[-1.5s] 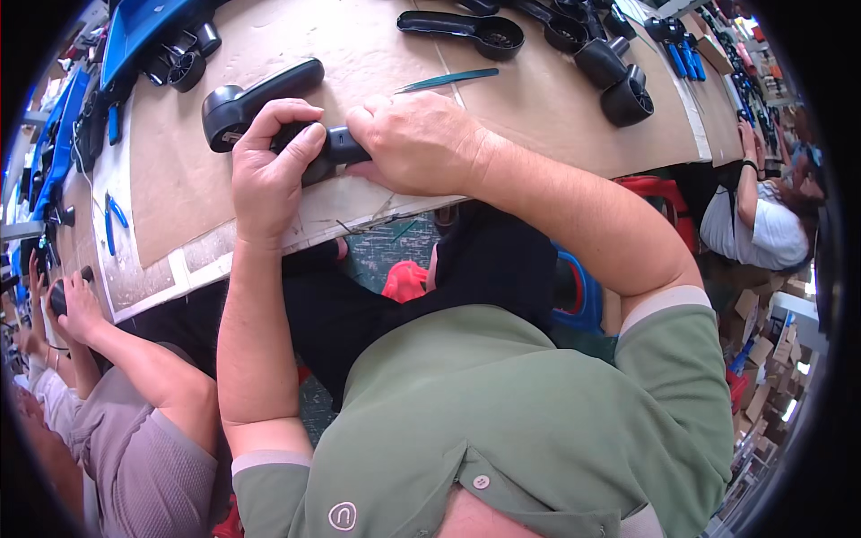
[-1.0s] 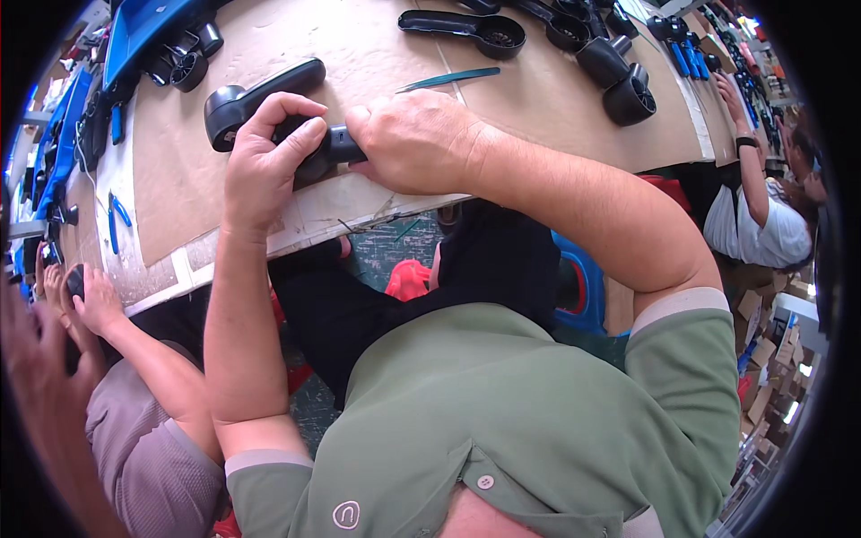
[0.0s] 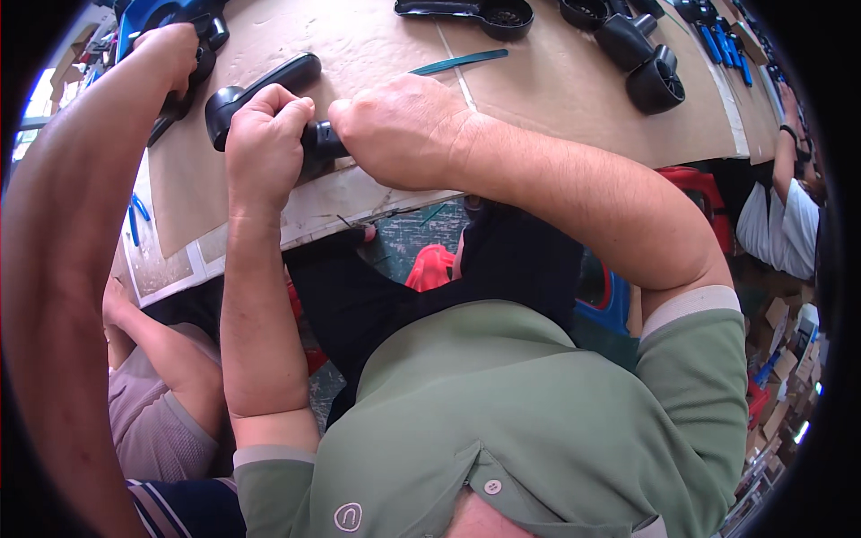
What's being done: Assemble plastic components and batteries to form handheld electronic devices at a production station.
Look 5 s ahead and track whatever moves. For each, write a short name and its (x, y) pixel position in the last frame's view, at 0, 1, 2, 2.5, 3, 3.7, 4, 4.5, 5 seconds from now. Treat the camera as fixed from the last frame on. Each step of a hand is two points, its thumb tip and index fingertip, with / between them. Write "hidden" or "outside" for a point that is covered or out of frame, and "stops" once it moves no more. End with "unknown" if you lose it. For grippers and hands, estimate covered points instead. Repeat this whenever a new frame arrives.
black handheld fan: (324, 140) (374, 137) (401, 148) (386, 150) (371, 149) (370, 152) (375, 113) (371, 103) (339, 114)
left hand: (296, 101)/(304, 118) (347, 104)/(351, 118) (370, 104)/(373, 121) (357, 105)/(357, 122) (345, 108)/(345, 125) (341, 101)/(358, 109) (343, 66)/(363, 77) (353, 63)/(365, 73) (328, 63)/(345, 71)
right hand: (363, 136)/(370, 135) (415, 137)/(408, 119) (425, 174)/(425, 139) (403, 175)/(421, 146) (393, 169)/(413, 149) (392, 164)/(408, 147) (388, 139)/(406, 108) (353, 133)/(393, 99) (336, 123)/(360, 83)

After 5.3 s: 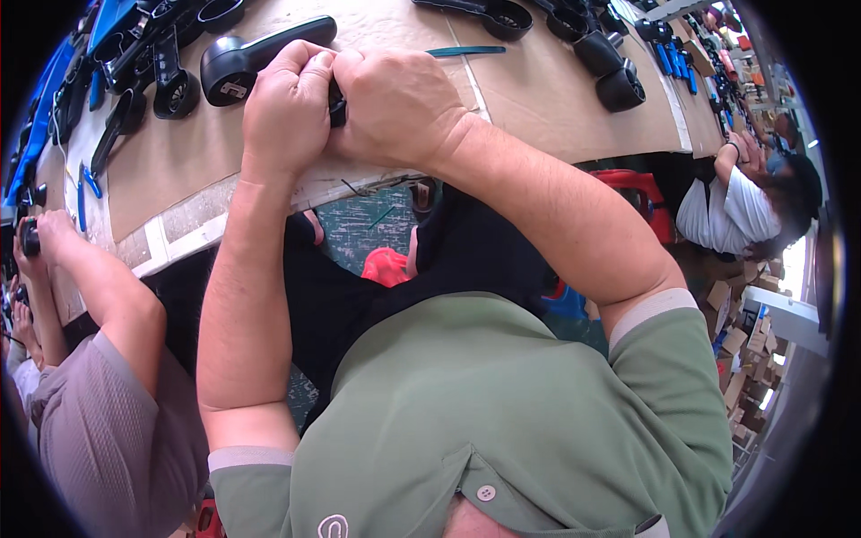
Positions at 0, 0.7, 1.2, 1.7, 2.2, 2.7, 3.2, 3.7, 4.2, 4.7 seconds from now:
black handheld fan: (336, 105) (361, 98) (361, 124) (383, 166) (356, 203) (357, 210) (377, 165) (398, 253) (382, 273) (415, 271)
left hand: (322, 59)/(338, 67) (323, 51)/(340, 60) (329, 90)/(328, 80) (383, 166)/(349, 123) (291, 166)/(327, 141) (284, 168)/(325, 138) (322, 148)/(333, 138) (414, 247)/(376, 190) (335, 219)/(349, 209) (374, 217)/(378, 211)
right hand: (328, 115)/(349, 74) (364, 111)/(383, 88) (358, 153)/(377, 137) (389, 190)/(393, 153) (394, 245)/(391, 233) (377, 250)/(383, 240) (363, 193)/(370, 125) (414, 204)/(390, 243) (413, 252)/(404, 294) (403, 248)/(403, 292)

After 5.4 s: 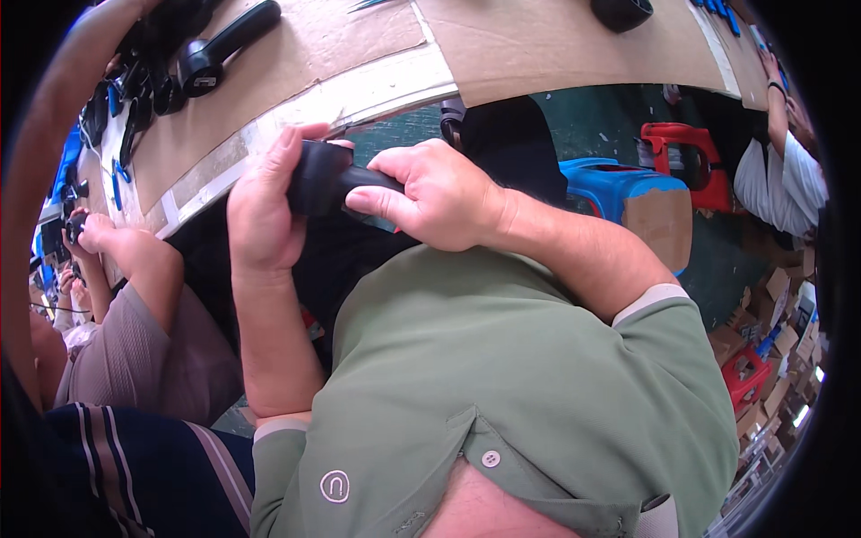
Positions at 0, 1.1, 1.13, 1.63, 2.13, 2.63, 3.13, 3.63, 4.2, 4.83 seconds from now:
black handheld fan: (346, 182) (379, 208) (380, 207) (373, 199) (371, 219) (321, 176) (321, 65) stops
left hand: (293, 132)/(312, 131) (376, 239)/(349, 178) (377, 240)/(350, 179) (378, 242)/(345, 174) (340, 217)/(342, 177) (213, 147)/(272, 100) (208, 54)/(259, 31) (217, 54)/(262, 34) (223, 52)/(264, 35) (225, 53)/(263, 37)
right hand: (364, 199)/(382, 202) (413, 231)/(418, 210) (413, 231)/(419, 211) (401, 202)/(405, 181) (399, 248)/(409, 241) (339, 204)/(325, 176) (331, 79)/(310, 72) (321, 77)/(305, 70) (321, 74)/(307, 66) (324, 70)/(308, 64)

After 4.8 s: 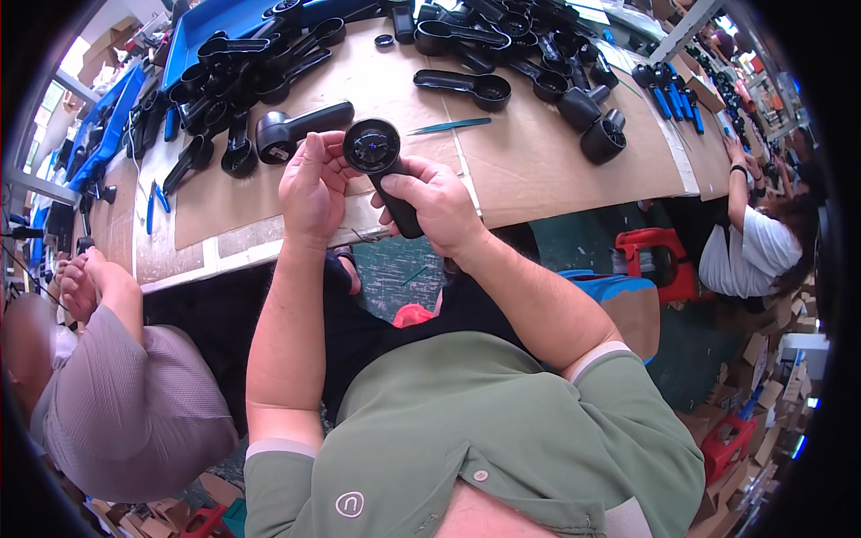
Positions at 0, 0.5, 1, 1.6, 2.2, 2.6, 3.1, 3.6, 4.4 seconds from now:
black handheld fan: (385, 172) (385, 172) (382, 152) (377, 126) (191, 103) (193, 110) (156, 110) (159, 101) (208, 103)

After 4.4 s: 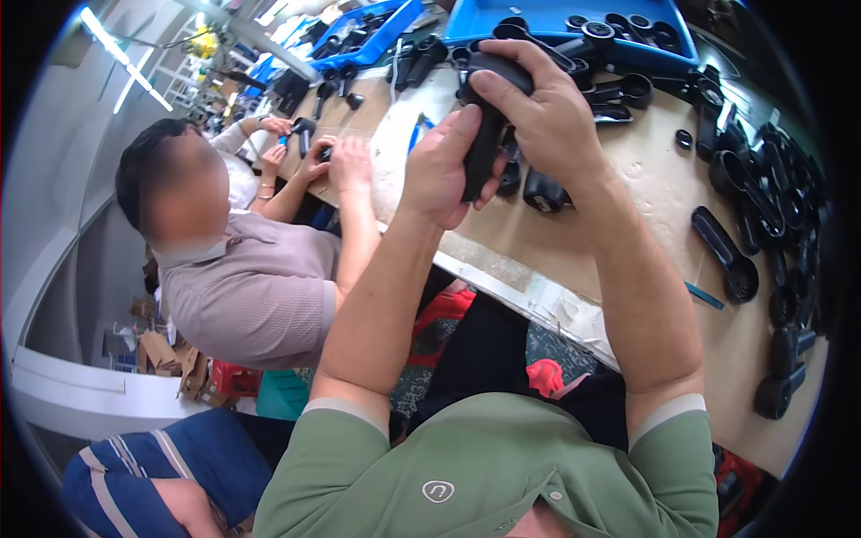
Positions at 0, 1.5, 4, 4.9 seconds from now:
black handheld fan: (487, 118) (398, 74) hidden hidden
black handheld fan: (552, 190) (552, 190) (552, 190) (588, 214)
left hand: (442, 107)/(484, 133) (421, 84)/(420, 91) (596, 81)/(605, 75) outside
right hand: (464, 82)/(472, 62) (480, 84)/(494, 57) (462, 317)/(459, 314) (568, 207)/(567, 188)

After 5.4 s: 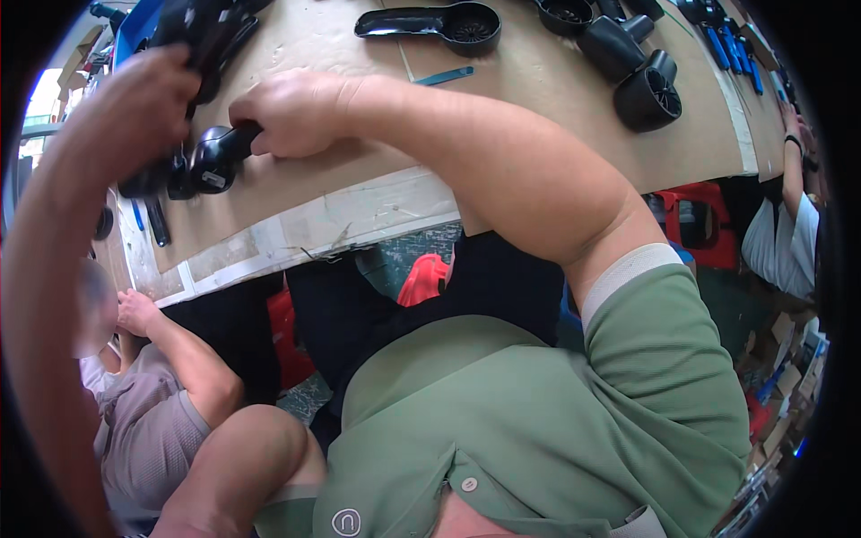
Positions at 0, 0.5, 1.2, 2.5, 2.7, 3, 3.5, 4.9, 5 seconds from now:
black handheld fan: (235, 145) (282, 128) (266, 146) (261, 132) (260, 132) (263, 129) (262, 128) (249, 171) (249, 170)
left hand: (198, 502)/(189, 493) outside (407, 477)/(383, 483) (318, 185)/(325, 174) (319, 185)/(325, 173) (317, 189)/(324, 176) (316, 189)/(322, 176) (272, 190)/(221, 134) (273, 191)/(222, 134)
right hand: (278, 138)/(268, 118) (314, 141)/(315, 111) (285, 135)/(288, 124) (318, 125)/(296, 102) (318, 124)/(295, 100) (324, 130)/(298, 104) (325, 131)/(298, 103) (279, 175)/(279, 171) (279, 174)/(278, 170)

